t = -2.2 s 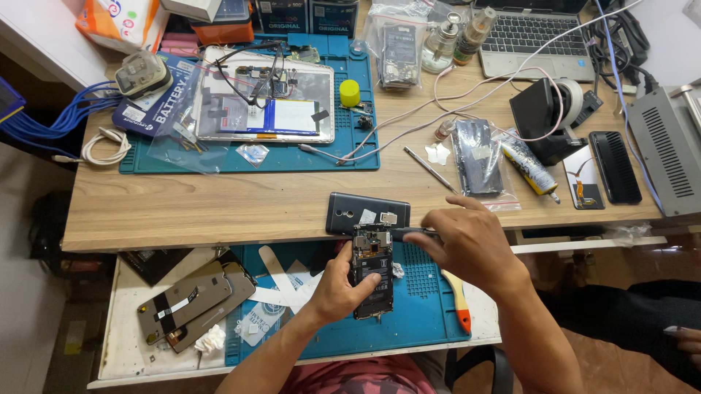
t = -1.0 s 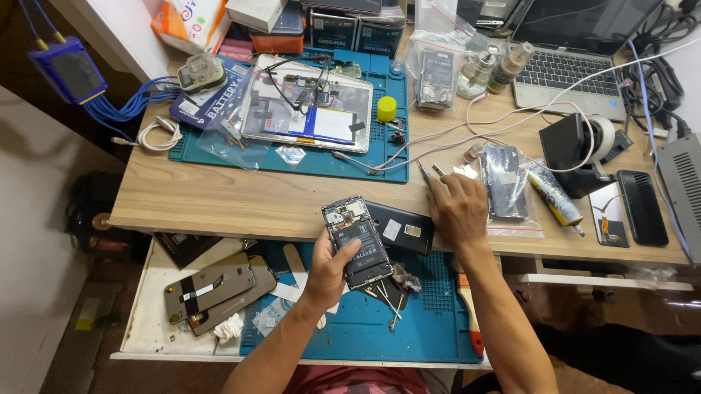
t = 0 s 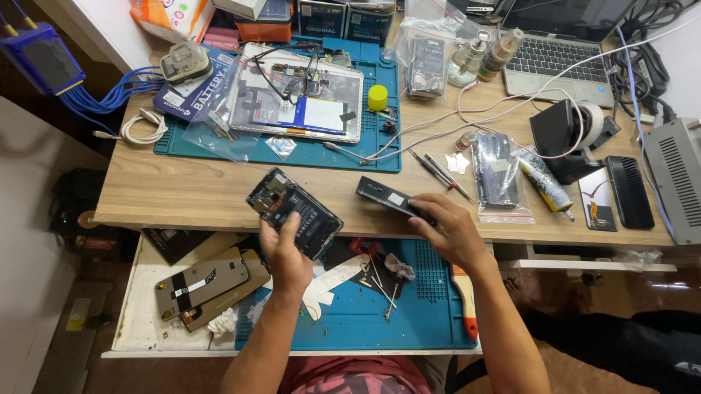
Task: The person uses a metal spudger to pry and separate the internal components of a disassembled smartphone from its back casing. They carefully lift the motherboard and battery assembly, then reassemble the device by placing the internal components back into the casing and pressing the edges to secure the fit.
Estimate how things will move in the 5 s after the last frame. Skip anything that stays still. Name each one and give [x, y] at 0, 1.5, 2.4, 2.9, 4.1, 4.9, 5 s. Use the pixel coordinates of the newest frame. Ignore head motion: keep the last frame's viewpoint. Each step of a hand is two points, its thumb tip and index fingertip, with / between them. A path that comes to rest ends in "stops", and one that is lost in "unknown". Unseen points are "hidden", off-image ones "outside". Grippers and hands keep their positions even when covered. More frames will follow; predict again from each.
opened smartphone body with battery and screen: [295, 213] [369, 248] [371, 250] [378, 254] [389, 268] stops
dark phone back casing with stickers: [395, 201] [428, 201] [402, 208] [407, 202] stops
left hand: [297, 218]/[285, 204] [372, 260]/[372, 230] [374, 260]/[376, 230] [380, 266]/[384, 239] [391, 284]/[398, 259] [390, 282]/[396, 254] [389, 280]/[396, 253]
right hand: [411, 226]/[409, 209] [449, 222]/[451, 215] [407, 244]/[416, 218] [395, 248]/[389, 234] [399, 255]/[407, 214] [401, 249]/[396, 221] [408, 240]/[400, 213]

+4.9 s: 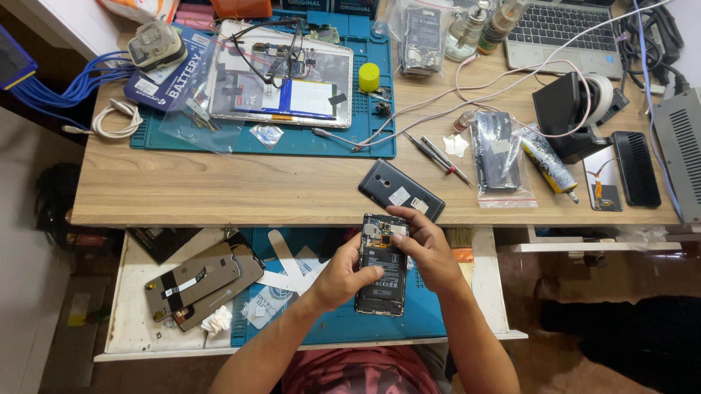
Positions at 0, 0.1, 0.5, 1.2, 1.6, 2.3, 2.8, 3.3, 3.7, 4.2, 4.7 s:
opened smartphone body with battery and screen: [382, 264] [383, 264] [377, 257] [382, 259] [339, 228] [323, 226] [345, 236] [345, 238] [346, 235] [360, 225] [393, 270]
dark phone back casing with stickers: [401, 192] [401, 192] [401, 192] [401, 192] [401, 196] [405, 202] [347, 234] [347, 236] [346, 235] [360, 224] [393, 271]
left hand: [386, 275]/[391, 246] [385, 274]/[391, 244] [379, 267]/[385, 239] [382, 275]/[390, 250] [342, 234]/[340, 213] [292, 226]/[318, 196] [302, 242]/[354, 212] [351, 243]/[356, 214] [343, 239]/[355, 213] [346, 230]/[352, 229] [390, 279]/[397, 273]
right hand: [396, 241]/[390, 211] [403, 231]/[394, 203] [402, 243]/[399, 207] [397, 247]/[396, 216] [411, 232]/[423, 193] [403, 246]/[430, 186] [349, 279]/[363, 224] [347, 289]/[353, 234] [381, 264]/[382, 280] [391, 261]/[390, 279] [434, 250]/[426, 251]

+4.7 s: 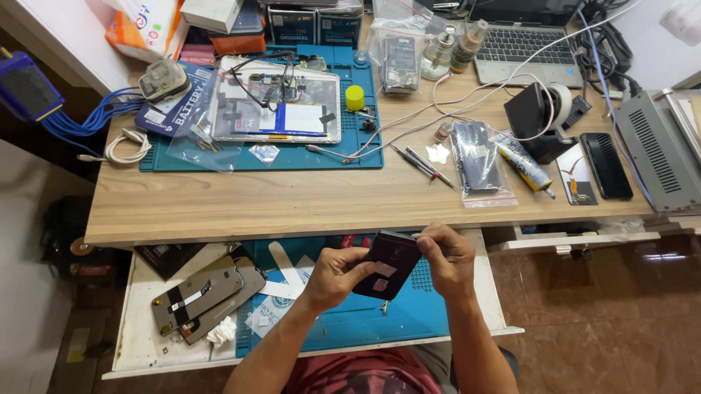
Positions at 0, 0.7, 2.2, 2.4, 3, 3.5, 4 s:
opened smartphone body with battery and screen: [387, 264] [385, 263] [363, 247] [364, 250] [370, 271] [369, 243] [371, 222]
dark phone back casing with stickers: [387, 265] [385, 263] [362, 246] [364, 250] [369, 270] [368, 243] [370, 222]
left hand: [384, 271]/[390, 266] [382, 267]/[390, 264] [345, 238]/[358, 245] [345, 242]/[359, 244] [348, 240]/[360, 248] [358, 239]/[365, 242] [359, 240]/[367, 244]
right hand: [423, 244]/[416, 245] [410, 250]/[407, 244] [381, 256]/[381, 254] [384, 259]/[384, 258] [388, 247]/[389, 264] [386, 258]/[390, 276] [392, 260]/[396, 277]

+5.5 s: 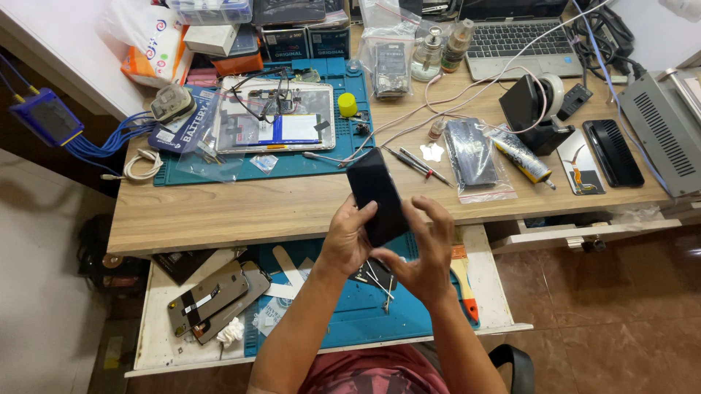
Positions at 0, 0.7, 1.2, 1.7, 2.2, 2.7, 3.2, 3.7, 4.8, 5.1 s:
opened smartphone body with battery and screen: [378, 197] [390, 192] [382, 219] [384, 250] [375, 234] [357, 244] [357, 253] stops
left hand: [377, 206]/[380, 193] [386, 211]/[394, 197] [375, 211]/[372, 195] [365, 220]/[368, 217] [368, 216]/[355, 194] [351, 209]/[386, 205] [352, 219]/[370, 208] [358, 223]/[353, 206] stops
right hand: [375, 256]/[405, 210] [394, 231]/[412, 208] [405, 242]/[407, 234] [409, 262]/[410, 250] [394, 270]/[396, 253] [373, 269]/[377, 246] [352, 253]/[370, 237] [364, 247]/[366, 234] [370, 251]/[372, 243] [370, 249]/[371, 241]

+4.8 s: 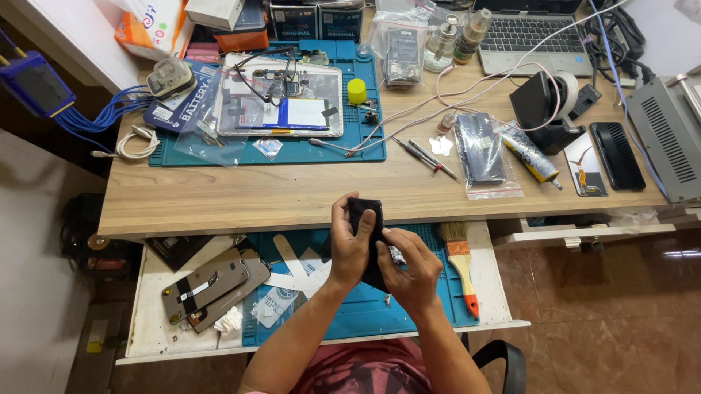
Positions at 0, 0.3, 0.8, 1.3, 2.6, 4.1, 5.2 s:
opened smartphone body with battery and screen: [371, 243] [371, 244] [369, 243] [369, 243] [365, 242] [367, 243] [383, 256]
left hand: [372, 218]/[359, 200] [372, 218]/[358, 201] [370, 217]/[358, 201] [370, 219]/[358, 201] [363, 215]/[357, 203] [366, 219]/[358, 204] [377, 219]/[381, 227]
right hand: [381, 246]/[384, 238] [381, 244]/[384, 235] [376, 246]/[380, 240] [376, 248]/[380, 243] [373, 256]/[373, 247] [377, 258]/[376, 249] [399, 260]/[391, 251]

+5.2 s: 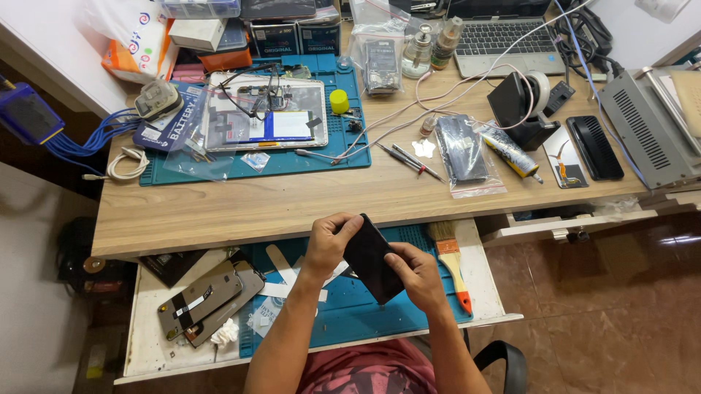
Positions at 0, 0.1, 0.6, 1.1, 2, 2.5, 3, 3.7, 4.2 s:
opened smartphone body with battery and screen: [373, 258] [375, 256] [383, 228] [384, 228] [361, 201] [373, 197] stops
left hand: [365, 222]/[370, 231] [362, 219]/[369, 226] [332, 208]/[357, 214] [349, 219]/[358, 215] outside [282, 222]/[284, 212] [302, 222]/[286, 208] [276, 211]/[290, 198] [285, 209]/[300, 197]
right hand: [390, 261]/[382, 254] [395, 260]/[385, 253] [420, 245]/[414, 238] [417, 242]/[414, 231] [392, 219]/[380, 215] [407, 220]/[392, 207] [404, 222]/[396, 205] [404, 223]/[400, 205] [406, 223]/[402, 204]

